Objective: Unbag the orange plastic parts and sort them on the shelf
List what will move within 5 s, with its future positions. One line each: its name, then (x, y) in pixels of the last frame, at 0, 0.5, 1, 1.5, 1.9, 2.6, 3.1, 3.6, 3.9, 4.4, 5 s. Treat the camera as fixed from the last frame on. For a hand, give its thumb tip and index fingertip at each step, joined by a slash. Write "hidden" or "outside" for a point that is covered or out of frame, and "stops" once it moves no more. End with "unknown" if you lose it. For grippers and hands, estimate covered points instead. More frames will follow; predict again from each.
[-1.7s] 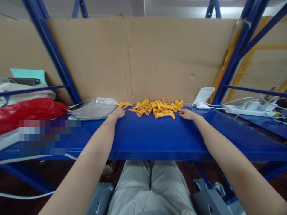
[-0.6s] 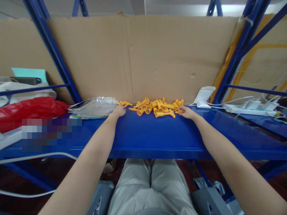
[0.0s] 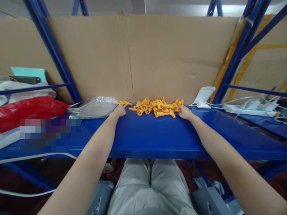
orange T-handle tool: hidden (183, 100) (181, 96) (182, 96) (174, 98) (159, 102) (153, 103) (151, 100) stops
orange plastic cone sleeve: hidden (176, 99) (181, 109) (181, 109) hidden hidden (164, 103) (162, 100) stops
left hand: (124, 110)/(125, 109) (126, 109)/(125, 106) (125, 107)/(124, 110) (125, 103)/(125, 105) (159, 95)/(160, 88) (157, 110)/(160, 99) (151, 107)/(153, 99) (149, 104)/(150, 94) (149, 104)/(149, 92) (149, 104)/(148, 91) (148, 103)/(146, 91)
right hand: (179, 112)/(176, 109) (183, 103)/(180, 99) (178, 97)/(180, 97) (178, 94)/(179, 94) (163, 99)/(160, 99) (162, 105)/(158, 102) (164, 105)/(162, 101) (164, 99)/(164, 98) stops

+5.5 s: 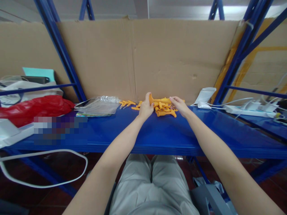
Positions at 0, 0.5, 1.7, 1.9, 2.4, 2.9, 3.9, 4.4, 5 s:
orange plastic cone sleeve: (165, 101) (165, 101) (169, 104) (173, 105) (188, 107) (190, 109) (187, 106) (183, 104) (183, 104)
left hand: (151, 104)/(150, 91) (151, 104)/(149, 92) (151, 106)/(151, 96) stops
right hand: (167, 96)/(168, 100) (166, 100)/(168, 99) (171, 106)/(169, 102) (174, 107)/(174, 103) (186, 110)/(187, 108) (185, 111)/(190, 111) (184, 111)/(183, 108) (182, 109)/(181, 107) (182, 109)/(180, 108)

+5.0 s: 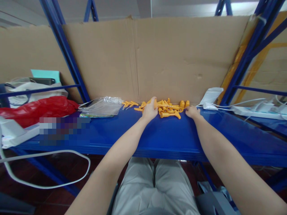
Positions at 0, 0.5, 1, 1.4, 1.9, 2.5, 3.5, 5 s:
orange T-handle tool: (156, 104) (156, 104) (156, 104) (159, 104) (163, 98) (164, 98) (135, 92) (135, 103)
left hand: (156, 108)/(156, 98) (156, 108)/(156, 98) (155, 108)/(156, 98) (156, 106)/(158, 100) (158, 105)/(159, 105) (163, 113)/(164, 114) (134, 100)/(135, 100) (132, 109)/(132, 109)
right hand: (186, 110)/(184, 109) (183, 110)/(179, 109) (169, 98)/(168, 101) (159, 109)/(164, 112) (159, 103)/(163, 107) (159, 103)/(162, 105) (174, 109)/(171, 110) (166, 117)/(169, 117)

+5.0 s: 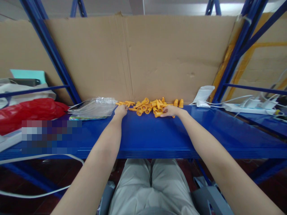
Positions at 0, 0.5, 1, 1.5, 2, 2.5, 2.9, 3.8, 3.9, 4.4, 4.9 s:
orange T-handle tool: (172, 115) (170, 118) (165, 111) (158, 104) (150, 102) (145, 98) (146, 97) (147, 99) stops
orange plastic cone sleeve: (159, 114) (157, 114) (164, 102) (167, 98) (162, 99) (158, 105) (157, 106) (159, 102) (159, 102) (159, 99) (159, 102)
left hand: (126, 109)/(127, 110) (127, 109)/(128, 110) (133, 102)/(134, 101) (158, 110)/(158, 102) (151, 105)/(150, 98) (144, 103)/(147, 96) (143, 102)/(148, 93) (145, 103)/(147, 93) (145, 104)/(146, 93) (147, 102)/(146, 94) (145, 103)/(145, 95)
right hand: (161, 116)/(163, 116) (164, 116)/(163, 117) (162, 107)/(161, 107) (158, 99)/(158, 99) (156, 98)/(157, 100) (153, 106)/(156, 106) (153, 106)/(156, 107) (160, 104)/(158, 101) (161, 102)/(158, 100) (164, 99)/(159, 96) (159, 104)/(157, 100)

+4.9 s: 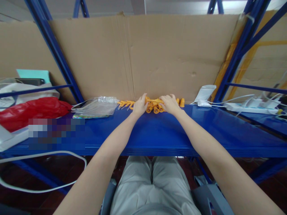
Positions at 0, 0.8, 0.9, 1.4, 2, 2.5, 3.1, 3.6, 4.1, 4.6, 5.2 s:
orange T-handle tool: (148, 100) (143, 101) (143, 101) (144, 102) (150, 100) (155, 102) (163, 98) (164, 99) (168, 98) (168, 96) (161, 96)
orange plastic cone sleeve: (160, 101) (183, 103) (183, 103) hidden hidden (178, 104) stops
left hand: (147, 102)/(147, 94) (144, 103)/(141, 98) (144, 104)/(141, 98) (145, 104)/(142, 98) (149, 105)/(151, 100) (153, 106)/(158, 101) (164, 113)/(165, 110) (164, 112)/(164, 111) (161, 112)/(163, 112) (157, 108)/(160, 108) (156, 103)/(154, 103)
right hand: (160, 103)/(159, 100) (181, 103)/(183, 103) (181, 105)/(183, 105) unknown

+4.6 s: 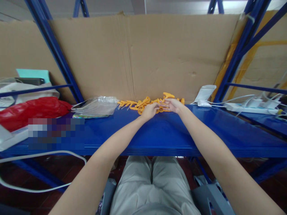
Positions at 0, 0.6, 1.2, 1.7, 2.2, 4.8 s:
orange T-handle tool: (168, 96) (161, 96) (132, 91) (131, 102) (130, 100) (121, 104)
left hand: (157, 108)/(160, 108) (156, 103)/(154, 103) (132, 96)/(131, 96) (128, 104)/(129, 102) (126, 102)/(127, 100) (130, 111)/(129, 108)
right hand: (163, 99)/(162, 100) (165, 98)/(164, 97) (168, 103)/(166, 103) (169, 113)/(164, 109) (169, 113)/(164, 108) (175, 111)/(173, 104)

